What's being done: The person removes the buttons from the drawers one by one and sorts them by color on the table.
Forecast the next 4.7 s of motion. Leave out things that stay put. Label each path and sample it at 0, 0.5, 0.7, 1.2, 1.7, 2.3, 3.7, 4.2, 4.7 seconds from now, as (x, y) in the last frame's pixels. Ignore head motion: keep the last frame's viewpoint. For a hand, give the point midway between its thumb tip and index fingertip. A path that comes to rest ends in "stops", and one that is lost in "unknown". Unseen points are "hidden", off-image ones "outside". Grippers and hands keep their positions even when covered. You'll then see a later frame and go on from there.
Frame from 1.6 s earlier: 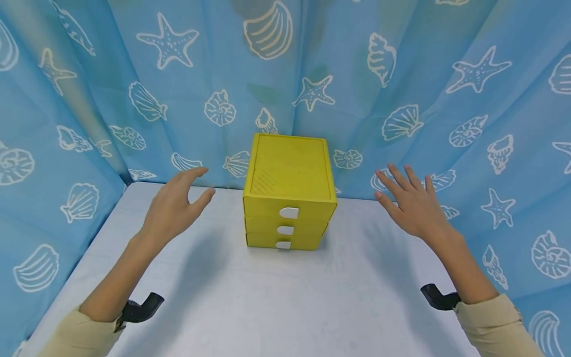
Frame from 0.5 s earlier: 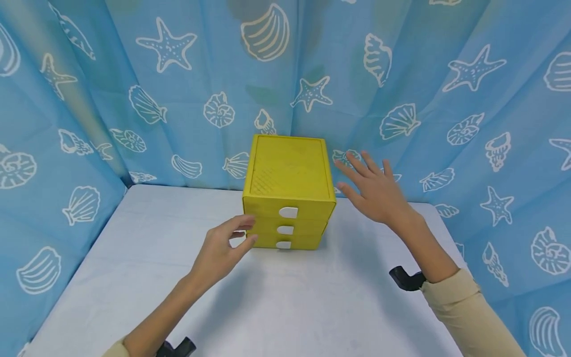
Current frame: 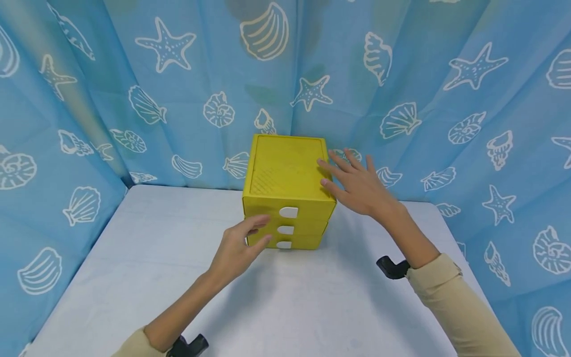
yellow drawer with white handle: (288, 210) (288, 210) (288, 210) (289, 210) (289, 215) (290, 224) (290, 235) stops
left hand: (276, 226) (284, 219) (287, 216) (290, 213) (290, 221) (288, 236) (288, 267) (288, 274) (289, 291)

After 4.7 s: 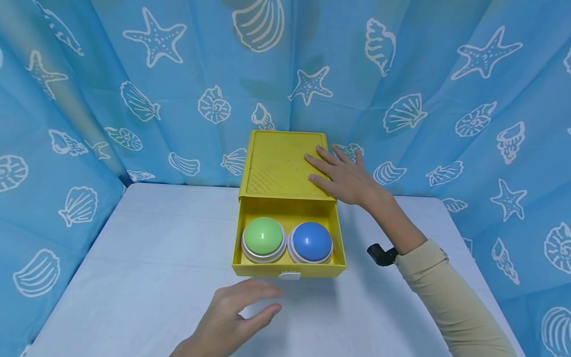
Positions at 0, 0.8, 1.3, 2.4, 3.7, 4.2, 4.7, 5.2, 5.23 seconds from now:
green push button: (264, 239) (264, 239) (265, 239) (266, 241) (204, 206) (172, 213) (154, 218) (146, 224) (146, 224)
left hand: (287, 295) (260, 237) (272, 235) (274, 237) (217, 203) (185, 209) (166, 214) (157, 219) (156, 219)

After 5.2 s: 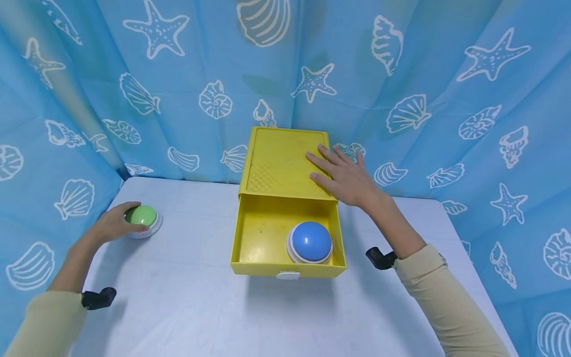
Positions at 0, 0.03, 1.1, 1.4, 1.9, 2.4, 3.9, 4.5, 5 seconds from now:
blue push button: (310, 242) (310, 242) (310, 242) (310, 242) (310, 242) (310, 242) (311, 240) (286, 224) (225, 218)
left hand: (155, 215) (154, 215) (175, 196) (194, 196) (236, 209) (288, 230) (316, 236) (292, 221) (232, 215)

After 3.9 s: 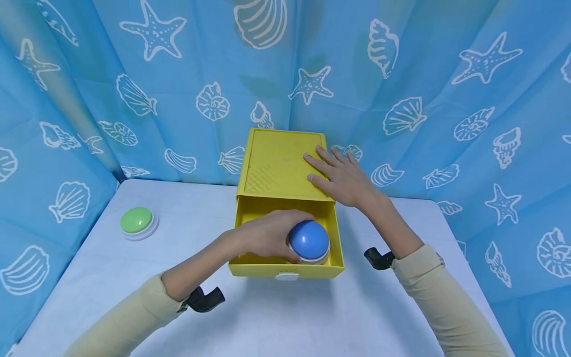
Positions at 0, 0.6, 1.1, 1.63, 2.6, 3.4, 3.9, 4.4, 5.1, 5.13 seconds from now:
blue push button: (309, 241) (284, 225) (222, 220) (164, 227) (111, 253) (116, 259) stops
left hand: (313, 237) (289, 222) (230, 217) (173, 223) (122, 246) (125, 251) (126, 248) (125, 245) (143, 229) (145, 229)

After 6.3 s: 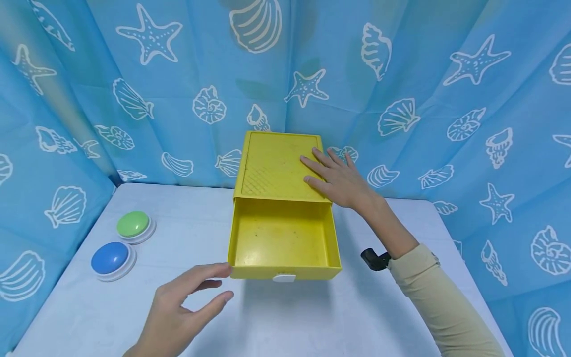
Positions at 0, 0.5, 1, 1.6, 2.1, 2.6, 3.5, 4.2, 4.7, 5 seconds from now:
yellow drawer with white handle: (285, 240) (285, 240) (285, 240) (284, 235) (281, 226) (282, 217) (282, 210) stops
left hand: (241, 278) (268, 287) (282, 278) (281, 267) (279, 246) (279, 223) (280, 228) (280, 232) (280, 233) (279, 244)

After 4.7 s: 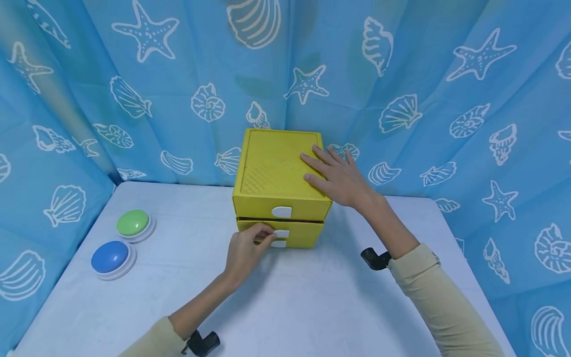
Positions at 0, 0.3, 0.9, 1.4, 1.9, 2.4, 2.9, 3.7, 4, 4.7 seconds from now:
yellow drawer with white handle: (281, 233) (280, 235) (280, 247) (281, 254) stops
left hand: (281, 232) (279, 243) (279, 269) (278, 286) (279, 297) (279, 300) (277, 309) (272, 263) stops

